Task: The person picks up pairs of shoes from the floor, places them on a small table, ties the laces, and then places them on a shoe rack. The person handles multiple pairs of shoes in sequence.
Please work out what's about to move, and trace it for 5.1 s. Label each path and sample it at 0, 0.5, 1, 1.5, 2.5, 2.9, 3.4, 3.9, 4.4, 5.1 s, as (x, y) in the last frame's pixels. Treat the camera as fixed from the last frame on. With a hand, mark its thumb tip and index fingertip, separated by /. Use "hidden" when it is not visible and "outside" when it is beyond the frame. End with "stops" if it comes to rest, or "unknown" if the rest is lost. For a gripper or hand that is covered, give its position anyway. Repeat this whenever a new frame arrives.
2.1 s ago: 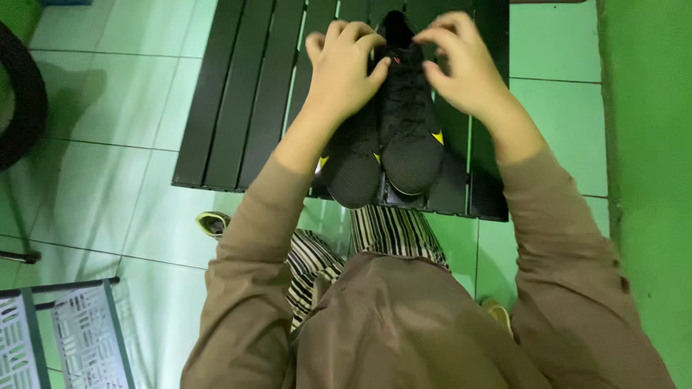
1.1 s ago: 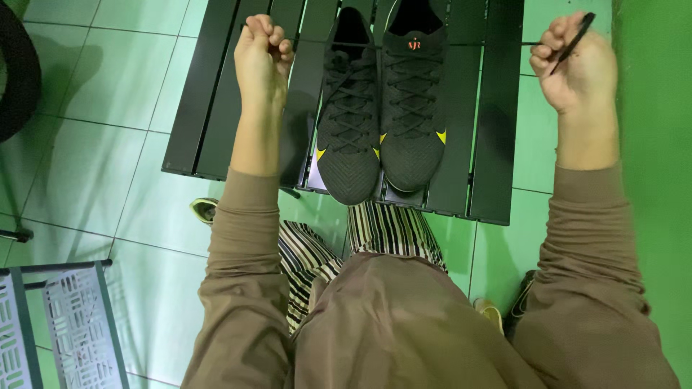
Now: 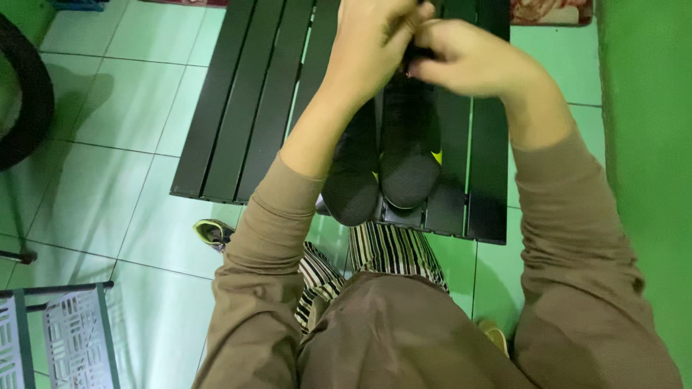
left hand: (430, 10)/(415, 19) (417, 35)/(435, 35) (374, 33)/(355, 24) (312, 83)/(300, 77) (377, 65)/(372, 63) (410, 31)/(411, 42) (420, 47)/(426, 44) (423, 57)/(420, 29) (425, 69)/(415, 58) (417, 58)/(406, 51)
right hand: (414, 73)/(414, 62) (426, 64)/(427, 58) (453, 51)/(455, 42) (523, 78)/(516, 77) (458, 82)/(461, 77) (457, 39)/(453, 48) (440, 48)/(435, 38) (428, 60)/(429, 49) (433, 54)/(435, 53) (424, 64)/(420, 56)

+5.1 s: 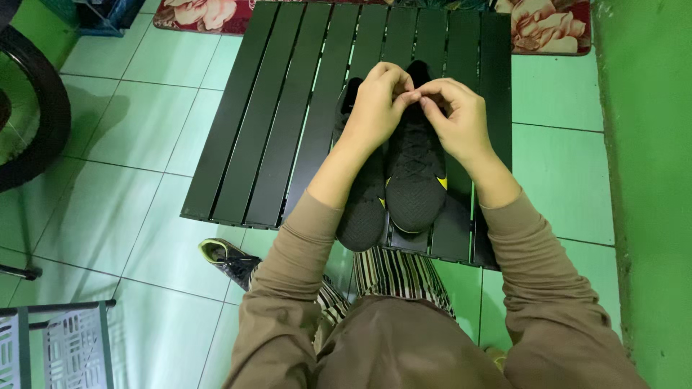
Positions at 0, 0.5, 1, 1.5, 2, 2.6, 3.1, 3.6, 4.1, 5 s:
black soccer shoe with yellow swoosh: (362, 171) (362, 171) (362, 171) (362, 171) (362, 171) (353, 171) (349, 176) stops
left hand: (416, 93)/(405, 87) (415, 92)/(405, 87) (406, 92)/(396, 89) (388, 103)/(382, 99) (344, 107)/(341, 88) (362, 114)/(359, 100) (356, 94)/(360, 95) (362, 94)/(355, 102) (350, 89)/(349, 81) (301, 142)/(277, 124)
right hand: (422, 99)/(418, 92) (423, 101)/(424, 87) (444, 91)/(449, 90) (455, 104)/(465, 107) (420, 98)/(406, 87) (386, 122)/(371, 109) (378, 119)/(364, 117) (371, 132)/(356, 131) (364, 140)/(361, 131) (441, 91)/(465, 65)

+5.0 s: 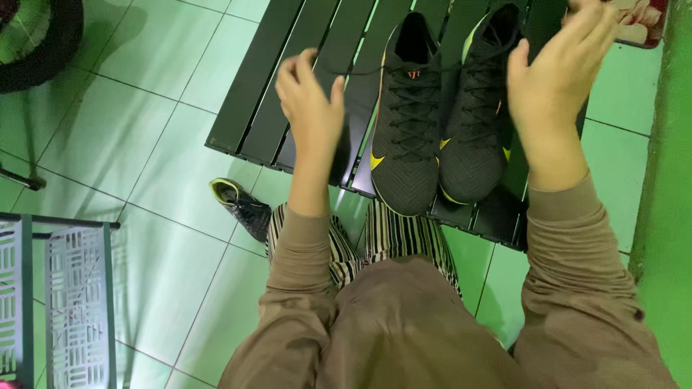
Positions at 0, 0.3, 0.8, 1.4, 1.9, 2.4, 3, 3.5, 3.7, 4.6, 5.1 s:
black soccer shoe with yellow swoosh: (408, 119) (411, 119) (412, 120) (423, 122) (423, 125) (422, 126) (422, 125) (420, 128) (416, 131) (402, 120) (403, 114)
left hand: (341, 81)/(318, 54) (392, 79)/(382, 58) (353, 80)/(359, 74) (411, 40)/(420, 41) (423, 64)/(429, 51) (420, 68)/(418, 59) (417, 76)/(412, 70) (411, 72)/(402, 63) (411, 69)/(403, 64) (365, 62)/(363, 67) (406, 162)/(363, 133)
right hand: (519, 44)/(563, 13) (446, 79)/(450, 69) (469, 75)/(472, 80) (469, 46)/(458, 56) (443, 63)/(441, 47) (427, 81)/(430, 67) (431, 68)/(436, 63) (424, 84)/(427, 69) (423, 92)/(424, 74) (460, 80)/(475, 83) (466, 159)/(506, 134)

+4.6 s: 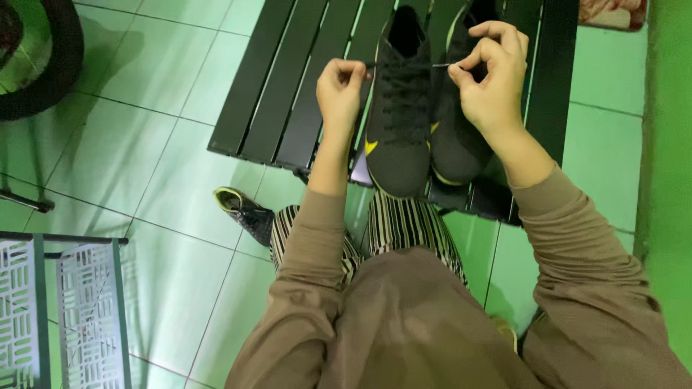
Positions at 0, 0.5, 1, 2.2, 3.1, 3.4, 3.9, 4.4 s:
black soccer shoe with yellow swoosh: (460, 108) (465, 90) (470, 70) (446, 86) (262, 153) (177, 215) (145, 234) (96, 247)
black soccer shoe with yellow swoosh: (400, 108) (400, 100) (400, 78) (381, 93) (189, 193) (116, 279) (101, 284) (44, 303)
left hand: (361, 64)/(360, 68) (408, 152)/(364, 130) (383, 125)/(380, 104) (381, 155)/(350, 113) (221, 237)/(177, 206) (167, 308)/(105, 299) (161, 303)/(111, 306) (117, 315)/(74, 313)
right hand: (452, 71)/(468, 72) (465, 147)/(503, 120) (462, 134)/(494, 104) (451, 150)/(475, 110) (293, 184)/(299, 119) (227, 242)/(212, 184) (203, 254)/(189, 211) (166, 266)/(150, 219)

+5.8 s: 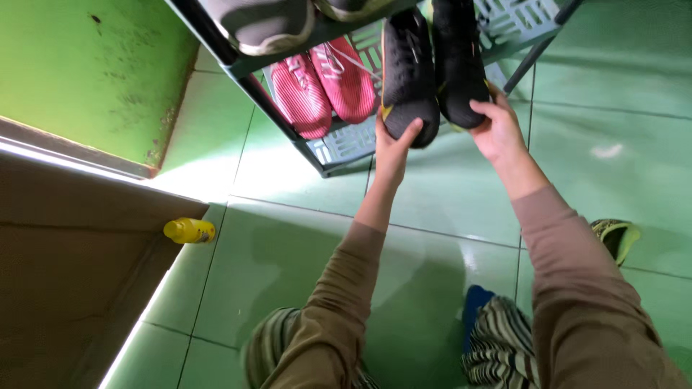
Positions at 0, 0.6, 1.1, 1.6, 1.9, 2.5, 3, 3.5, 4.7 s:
black soccer shoe with yellow swoosh: (458, 52) (418, 34) (420, 37) (420, 37) (420, 37) (422, 41) (418, 35) (418, 29) (417, 35)
black soccer shoe with yellow swoosh: (409, 73) (375, 56) (375, 49) (372, 48) stops
left hand: (416, 121)/(386, 102) (389, 98)/(360, 106) (404, 163)/(366, 147) (398, 168)/(362, 151) (400, 173)/(365, 155) (391, 173)/(359, 157) (394, 174)/(363, 158) stops
right hand: (474, 105)/(480, 77) (437, 66)/(442, 35) (390, 91)/(393, 95) (388, 79)/(387, 83) (387, 79)/(384, 81) (444, 68)/(458, 66) (438, 55)/(441, 47) (436, 44)/(438, 37) (436, 55)/(440, 45)

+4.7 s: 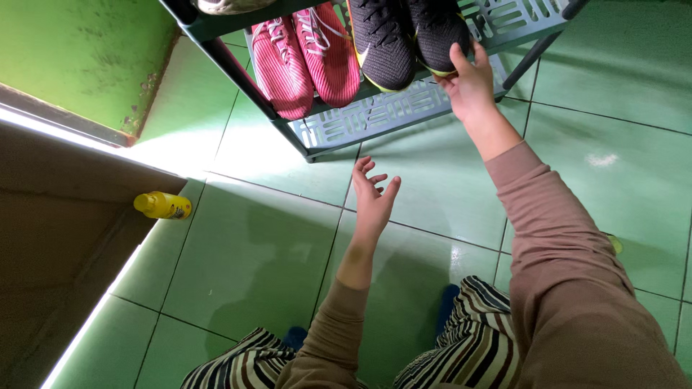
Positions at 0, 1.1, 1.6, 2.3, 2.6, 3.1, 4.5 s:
black soccer shoe with yellow swoosh: (438, 22) (432, 19) (436, 19) (436, 19) (440, 24) (400, 33) (400, 33)
left hand: (399, 179)/(371, 157) (397, 178)/(367, 157) (398, 178)/(368, 156) (397, 178)/(368, 156) (399, 180)/(370, 158) (396, 185)/(367, 160) (414, 298)/(421, 247)
right hand: (457, 47)/(463, 34) (438, 66)/(456, 57) (395, 80)/(413, 67) (448, 59)/(470, 56) (450, 57)/(470, 46) (442, 73)/(470, 55) (436, 272)/(481, 259)

